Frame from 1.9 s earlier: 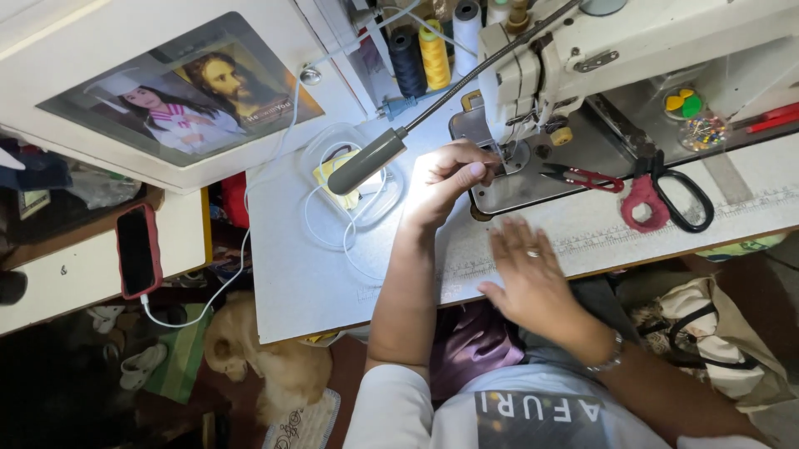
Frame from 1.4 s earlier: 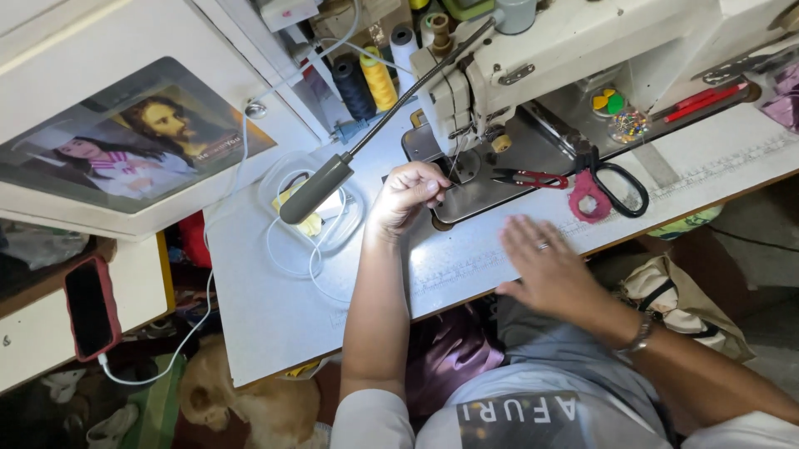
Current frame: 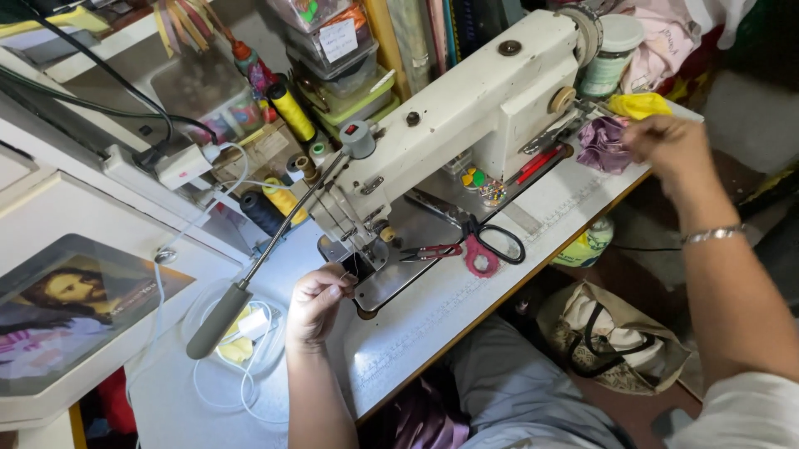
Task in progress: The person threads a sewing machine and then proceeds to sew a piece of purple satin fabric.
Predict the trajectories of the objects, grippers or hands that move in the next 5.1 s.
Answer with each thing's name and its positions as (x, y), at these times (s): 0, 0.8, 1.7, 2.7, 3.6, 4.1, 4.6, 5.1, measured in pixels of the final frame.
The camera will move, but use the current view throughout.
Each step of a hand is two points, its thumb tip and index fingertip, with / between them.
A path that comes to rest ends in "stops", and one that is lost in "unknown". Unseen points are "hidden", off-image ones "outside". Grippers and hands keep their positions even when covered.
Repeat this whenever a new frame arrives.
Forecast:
thin sewing thread: (355, 273) hidden (395, 280) (365, 253) stops
left hand: (341, 289)/(344, 285) (363, 282)/(363, 285) (390, 280)/(392, 280) (355, 271)/(360, 270) stops
right hand: (623, 137)/(622, 134) (589, 125)/(585, 116) (402, 272)/(401, 277) (382, 255)/(392, 253) (368, 260)/(384, 253) stops

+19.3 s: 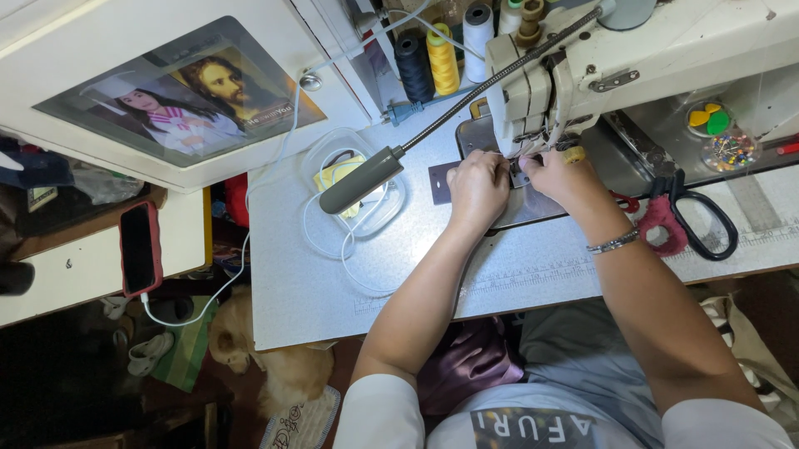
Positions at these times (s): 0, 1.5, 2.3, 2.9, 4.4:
right hand: (521, 158)/(542, 162) (517, 158)/(542, 163) (522, 165)/(544, 165) (525, 168)/(546, 164) (526, 177)/(539, 176)

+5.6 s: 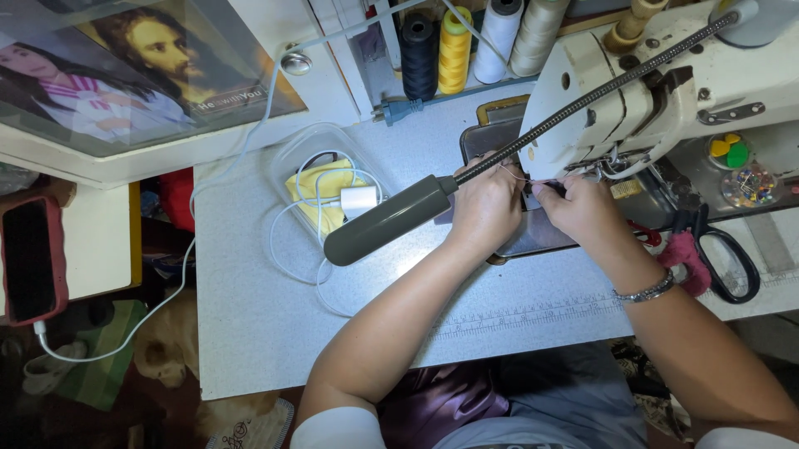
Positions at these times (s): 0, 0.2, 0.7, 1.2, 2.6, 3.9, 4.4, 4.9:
gray gooseneck lamp: (387, 221) (387, 221) (387, 221) (387, 221) (387, 221) (425, 253) (429, 264) (438, 248)
left hand: (512, 185)/(519, 190) (512, 185)/(518, 189) (513, 186)/(520, 190) (511, 183)/(517, 186) (527, 194)/(531, 193) (520, 186)/(524, 185) (521, 197)/(522, 184) (515, 188)/(516, 187)
right hand: (537, 195)/(553, 201) (537, 195)/(553, 196) (537, 196)/(551, 194) (537, 190)/(554, 199) (535, 191)/(534, 185) (444, 258)/(391, 267) (460, 309)/(443, 297) (555, 199)/(549, 189)

